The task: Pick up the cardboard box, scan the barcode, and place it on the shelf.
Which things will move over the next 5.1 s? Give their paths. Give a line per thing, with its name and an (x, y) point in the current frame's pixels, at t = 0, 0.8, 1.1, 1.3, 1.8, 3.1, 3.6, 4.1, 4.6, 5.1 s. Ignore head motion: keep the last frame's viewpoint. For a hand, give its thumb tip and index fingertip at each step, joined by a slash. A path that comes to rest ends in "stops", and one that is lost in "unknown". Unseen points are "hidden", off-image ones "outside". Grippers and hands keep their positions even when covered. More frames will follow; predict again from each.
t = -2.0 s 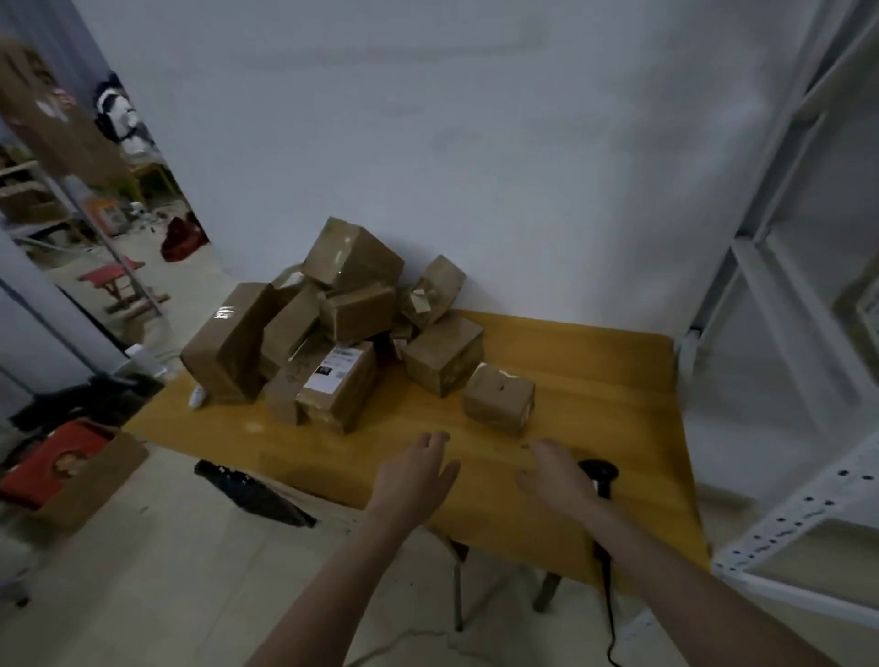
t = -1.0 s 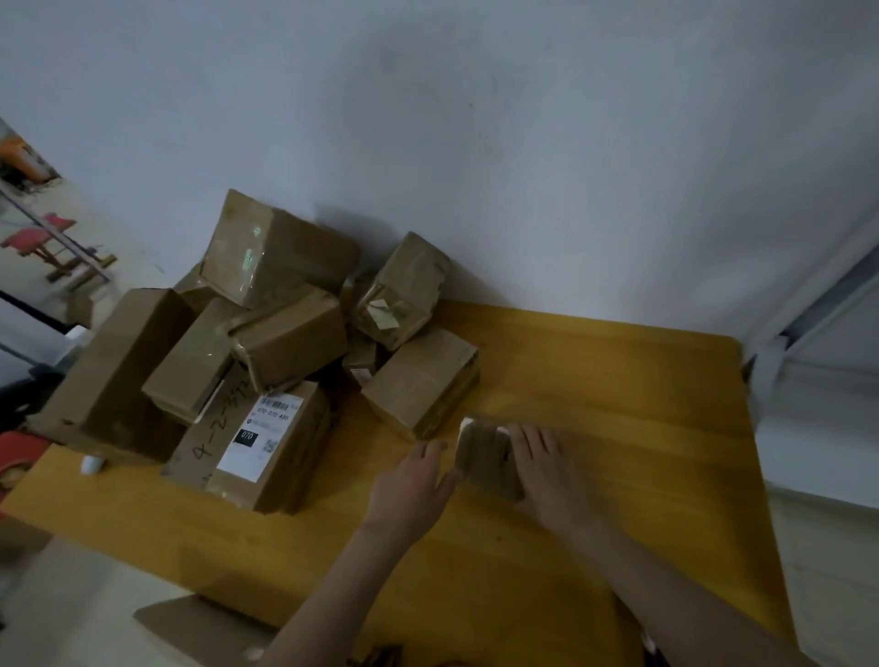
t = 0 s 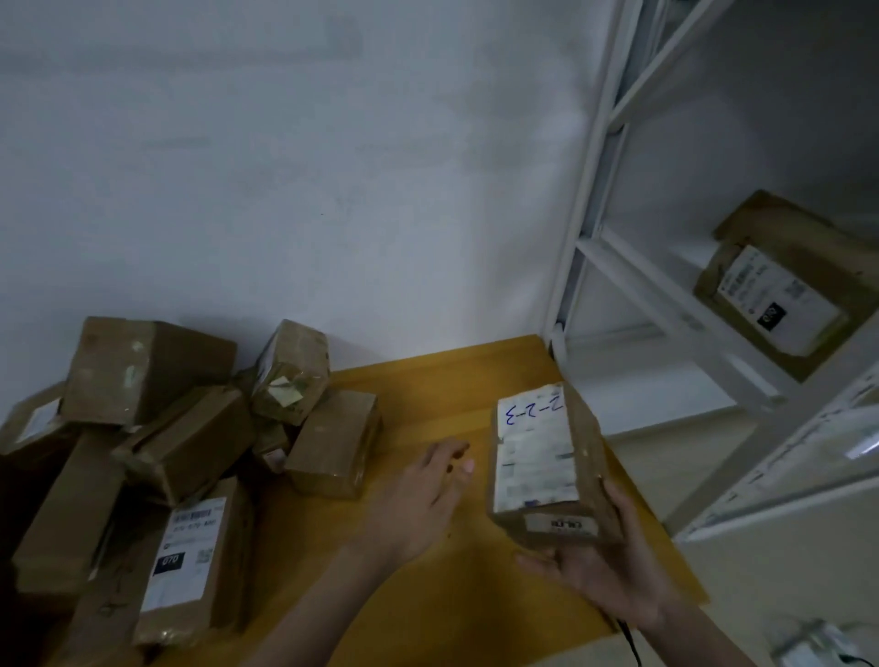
small cardboard box marked 2-2-3: (549, 465) (608, 646) (593, 623) (539, 534) (461, 461) (479, 426) (472, 462) (728, 521) outside outside
black handheld barcode scanner: (597, 554) (597, 554) (597, 554) (597, 554) (569, 525) (569, 443) (539, 505) (593, 548) stops
left hand: (470, 459)/(472, 437) (574, 598)/(583, 530) (571, 606)/(578, 538) (530, 536)/(501, 479) (451, 479)/(415, 446) (472, 446)/(429, 414) (457, 481)/(421, 443) (682, 528)/(666, 481) outside outside

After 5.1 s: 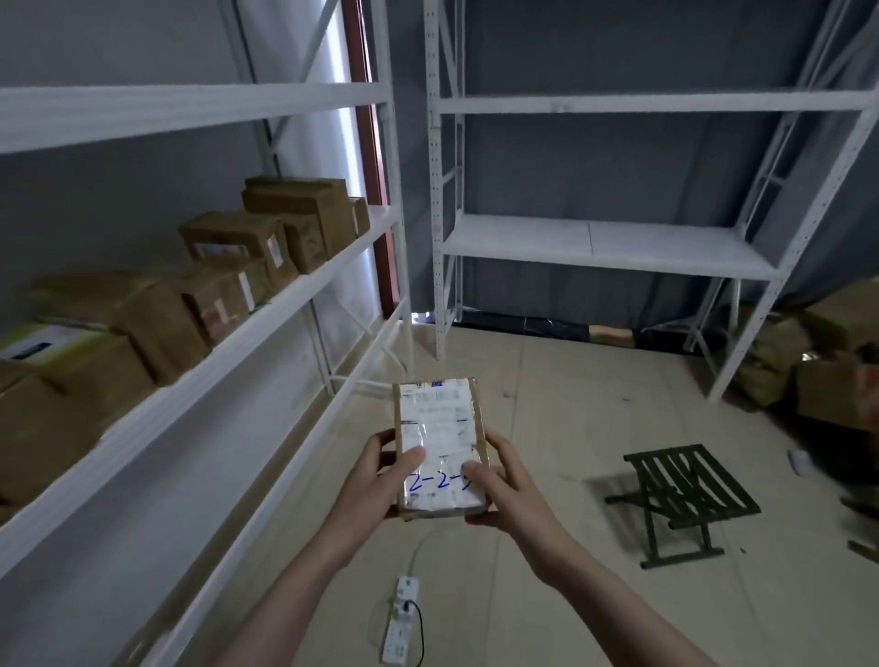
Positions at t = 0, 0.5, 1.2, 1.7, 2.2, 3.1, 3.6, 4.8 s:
small cardboard box marked 2-2-3: (439, 447) (417, 276) (403, 205) (362, 205) hidden hidden hidden hidden
left hand: (419, 447)/(412, 430) (403, 283)/(399, 269) (396, 226)/(384, 229) (372, 242)/(356, 243) (322, 346)/(305, 352) unknown
right hand: (461, 462)/(465, 427) (432, 281)/(430, 268) (403, 200)/(404, 196) (356, 198)/(356, 192) (345, 225)/(338, 216) outside unknown

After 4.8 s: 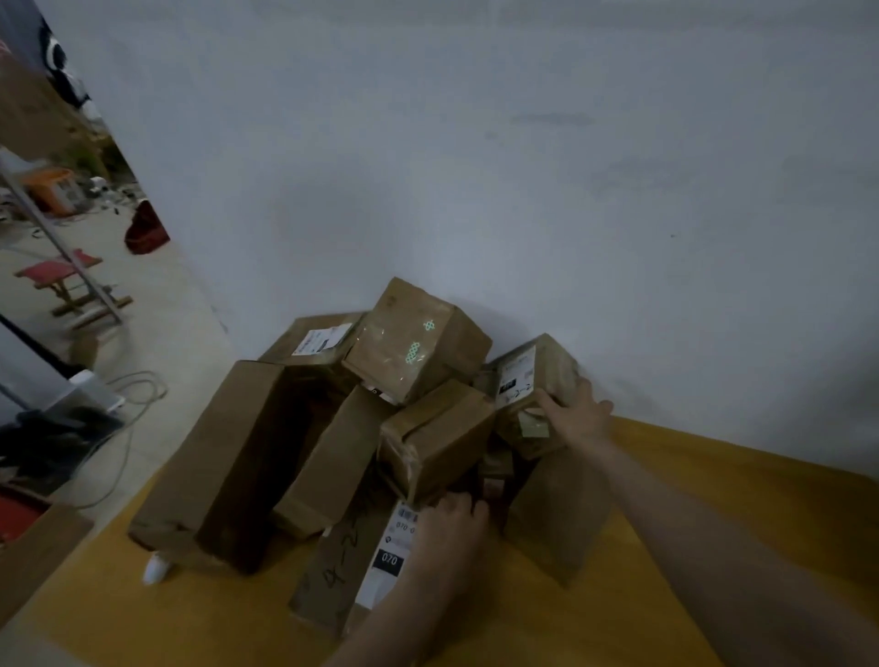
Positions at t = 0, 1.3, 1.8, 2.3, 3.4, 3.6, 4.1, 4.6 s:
cardboard box with 220 label marked 3-2-2: (536, 393) outside outside outside outside outside outside outside
left hand: (479, 527)/(478, 502) outside/(779, 596) outside outside outside outside outside outside

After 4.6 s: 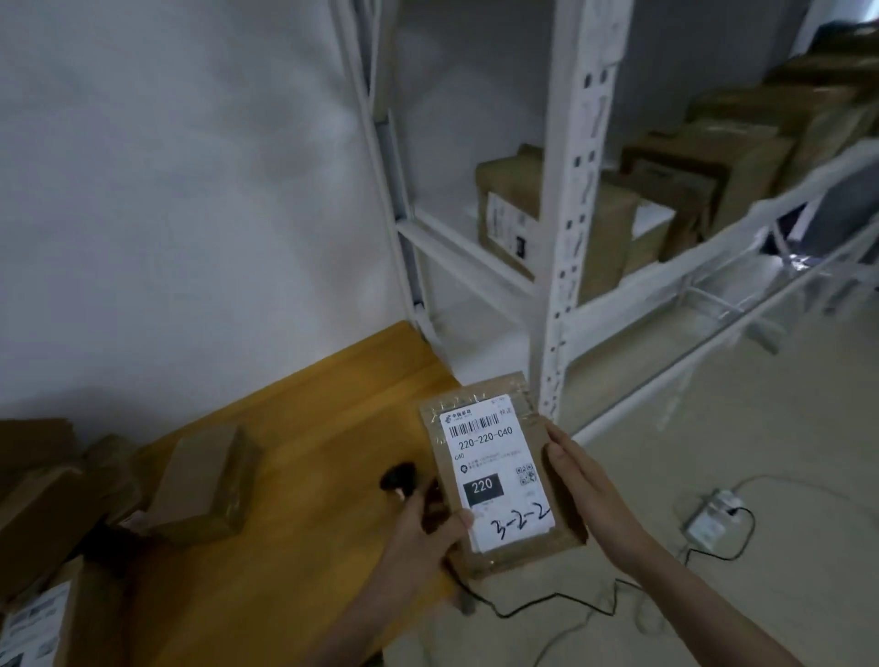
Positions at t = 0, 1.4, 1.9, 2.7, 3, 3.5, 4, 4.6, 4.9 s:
cardboard box with 220 label marked 3-2-2: (500, 474) outside outside outside outside outside outside hidden hidden
left hand: (469, 511)/(449, 475) outside outside outside outside outside outside outside outside
right hand: (543, 440)/(532, 413) outside outside outside outside outside outside outside outside

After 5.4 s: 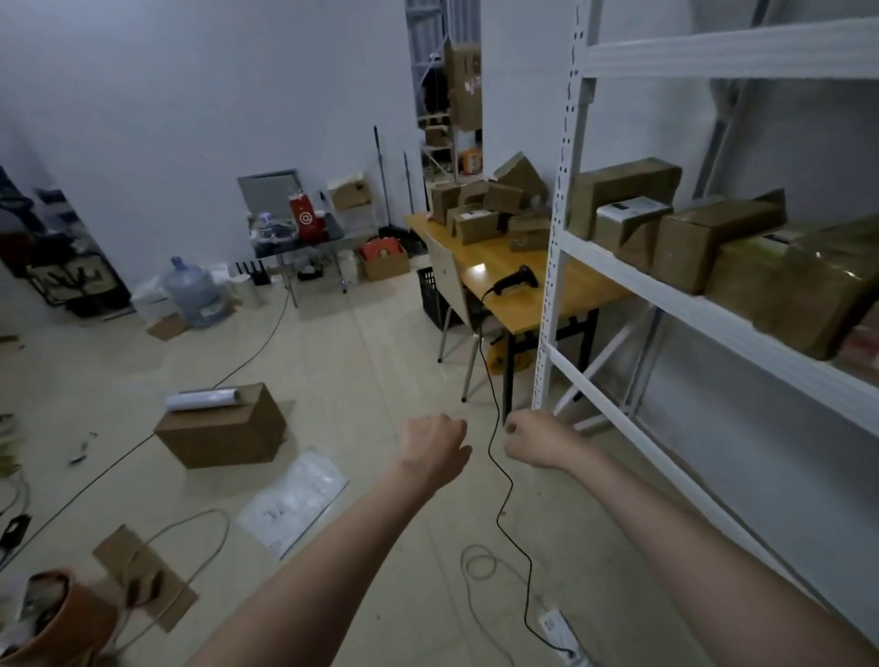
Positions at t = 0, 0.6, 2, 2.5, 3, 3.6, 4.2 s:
cardboard box with 070 label: (529, 232) (529, 232) (529, 232) (529, 232) (542, 237) (548, 263) (547, 266)
left hand: (472, 440)/(456, 427) (414, 327)/(409, 321) (478, 211)/(479, 211) (508, 212)/(510, 214) (519, 224)/(525, 223) (528, 223)/(533, 228) (526, 221)/(533, 230)
right hand: (505, 442)/(508, 432) (443, 337)/(447, 337) (485, 228)/(491, 229) (511, 225)/(518, 225) (523, 218)/(540, 226) (540, 231)/(548, 243) (536, 226)/(540, 249)

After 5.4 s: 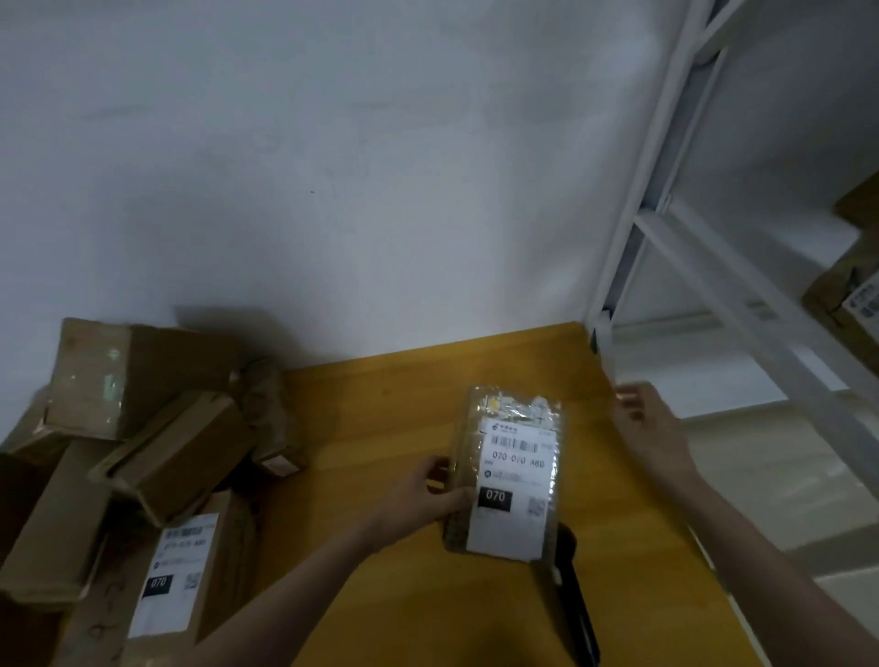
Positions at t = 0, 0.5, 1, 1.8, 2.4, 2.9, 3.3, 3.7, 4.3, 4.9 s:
cardboard box with 070 label: (505, 474) (470, 445) (475, 446) (501, 448) (470, 478) (556, 530) outside hidden hidden hidden
black handheld barcode scanner: (570, 578) (558, 557) (600, 490) (616, 514) (586, 522) (648, 613) (648, 613) (648, 613) hidden hidden
left hand: (486, 493)/(466, 464) (450, 479)/(434, 451) (471, 486)/(429, 446) (507, 493)/(460, 450) (476, 533)/(419, 490) (572, 635)/(499, 552) outside unknown
right hand: (606, 403)/(609, 388) (547, 587)/(560, 578) (570, 543)/(575, 529) (595, 566)/(604, 557) (579, 532)/(590, 549) (696, 586)/(654, 497) unknown

